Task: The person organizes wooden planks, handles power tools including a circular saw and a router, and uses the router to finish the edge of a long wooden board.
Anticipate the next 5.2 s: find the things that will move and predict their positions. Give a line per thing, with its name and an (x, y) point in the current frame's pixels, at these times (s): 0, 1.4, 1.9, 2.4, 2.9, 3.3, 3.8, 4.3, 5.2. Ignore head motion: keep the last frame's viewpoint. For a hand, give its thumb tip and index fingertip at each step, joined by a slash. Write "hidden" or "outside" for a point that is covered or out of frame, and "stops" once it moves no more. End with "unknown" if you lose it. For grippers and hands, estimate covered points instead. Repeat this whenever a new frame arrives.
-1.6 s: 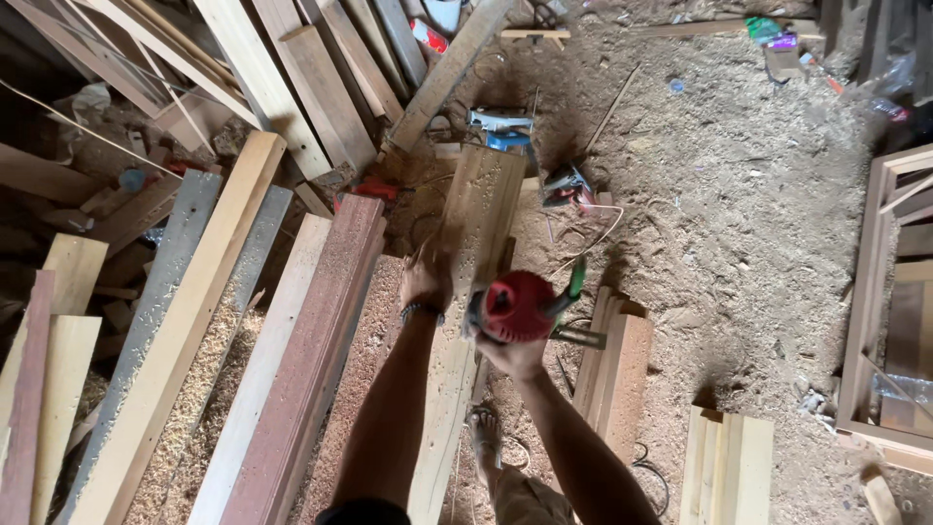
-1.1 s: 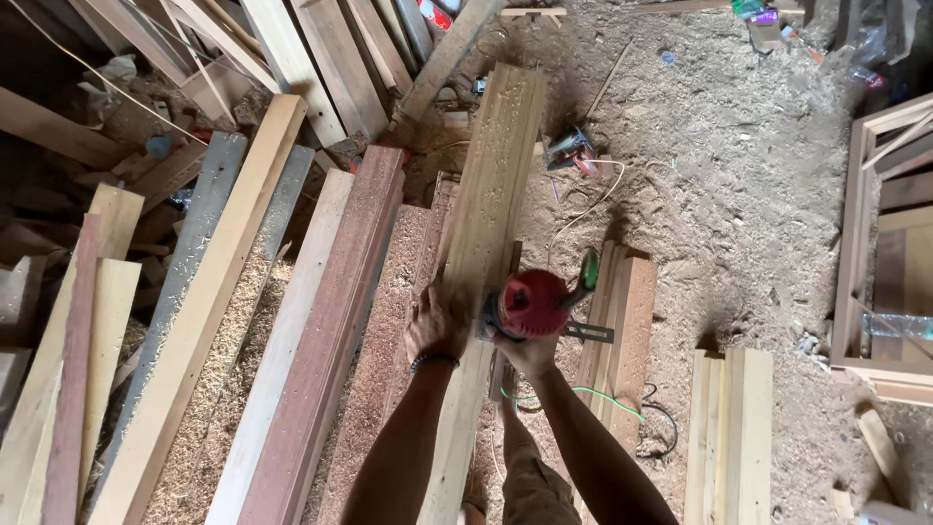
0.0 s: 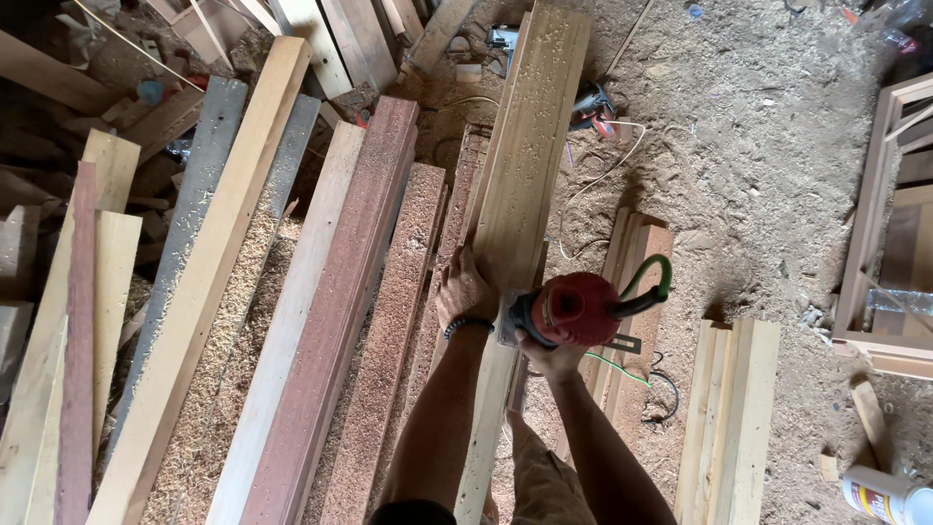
red handheld trim router: (569, 311) (591, 159) (592, 132) (564, 325) (537, 454) (529, 461) (533, 458) (559, 359) (579, 215)
long pale grooved wooden board: (503, 277) (503, 252) (500, 249) (506, 260) (502, 269) (505, 266) (506, 273) (505, 269) (501, 257)
right hand: (514, 335)/(559, 308) (540, 192)/(581, 167) (543, 171)/(580, 143) (517, 335)/(541, 316) (486, 472)/(511, 413) (492, 453)/(500, 410) (493, 464)/(509, 409) (512, 368)/(534, 349) (523, 243)/(583, 212)

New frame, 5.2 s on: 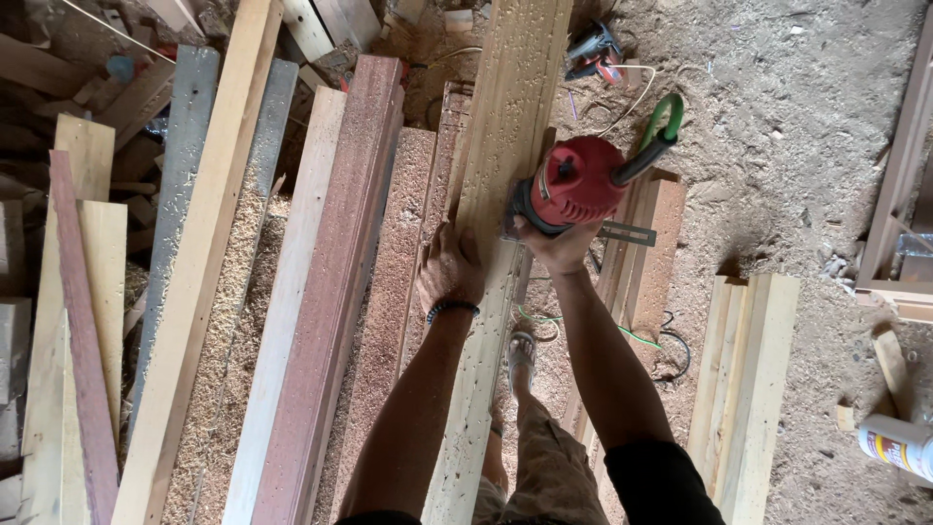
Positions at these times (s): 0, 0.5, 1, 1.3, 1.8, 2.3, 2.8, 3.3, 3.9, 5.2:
red handheld trim router: (574, 185) (586, 84) (574, 194) (553, 306) (554, 457) (561, 455) (560, 385) (558, 308) (555, 306) (513, 446)
long pale grooved wooden board: (493, 233) (488, 219) (494, 224) (483, 290) (473, 376) (472, 379) (471, 362) (468, 359) (466, 343) (465, 365)
left hand: (470, 241)/(455, 230) (467, 250)/(451, 230) (479, 246)/(457, 227) (458, 323)/(436, 293) (445, 390)/(439, 368) (454, 392)/(440, 376) (449, 392)/(435, 376) (442, 392)/(432, 374) (440, 391)/(431, 377) (438, 381)/(431, 366)
right hand: (514, 219)/(578, 181) (524, 130)/(571, 96) (514, 227)/(572, 183) (496, 335)/(539, 298) (499, 478)/(539, 445) (499, 464)/(563, 441) (502, 405)/(560, 377) (499, 340)/(555, 306) (496, 335)/(548, 298) (478, 451)/(525, 423)

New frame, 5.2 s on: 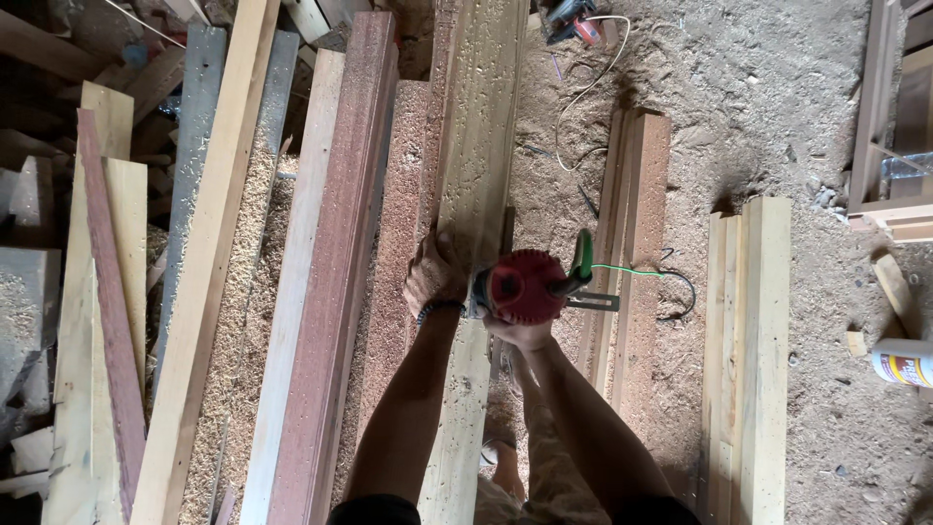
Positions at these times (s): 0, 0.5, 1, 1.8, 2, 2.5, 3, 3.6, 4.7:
red handheld trim router: (522, 287) (527, 193) (540, 81) outside (534, 125) (514, 363) (505, 519) (523, 420) (537, 197)
long pale grooved wooden board: (471, 233) (462, 228) (472, 196) (480, 152) (472, 186) (466, 260) (465, 291) (465, 297) (461, 273)
left hand: (448, 245)/(440, 242) (443, 249)/(436, 242) (441, 257)/(436, 245) (447, 245)/(438, 231) (451, 248)/(442, 241) (449, 325)/(433, 310) (441, 325)/(431, 306) (446, 326)/(433, 312) (443, 324)/(435, 313)
right hand: (490, 300)/(531, 261) (491, 230)/(535, 186) (499, 130)/(537, 102) (513, 39)/outside (494, 170)/(524, 138) (466, 394)/(496, 358) (522, 516)/(496, 468) (503, 424)/(499, 385) (484, 253)/(527, 216)

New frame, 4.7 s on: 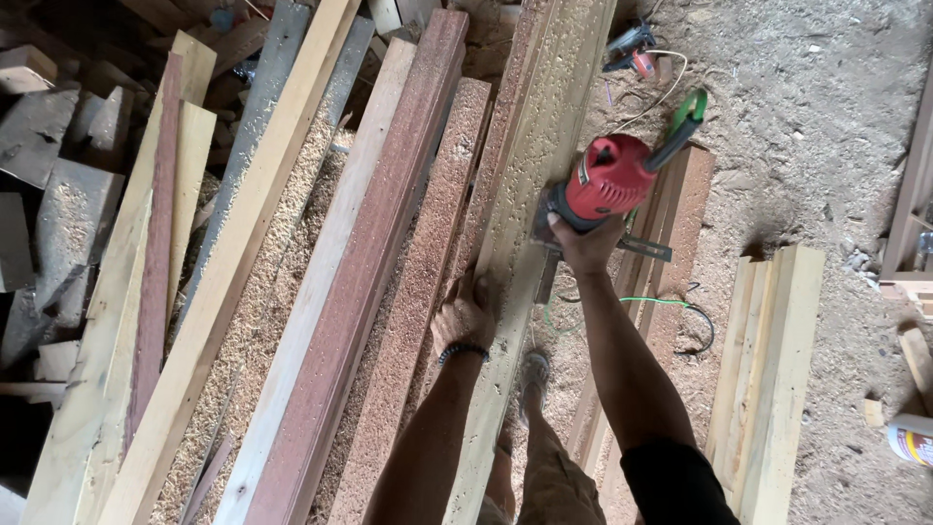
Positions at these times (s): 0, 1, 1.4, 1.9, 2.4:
red handheld trim router: (605, 179) (525, 518) (536, 464) (560, 384) (589, 292)
long pale grooved wooden board: (512, 248) (510, 297) (508, 289) (508, 286) (505, 272)
right hand: (543, 226)/(590, 197) (535, 481)/(517, 460) (545, 433)/(518, 408) (526, 391)/(557, 348) (522, 308)/(571, 281)

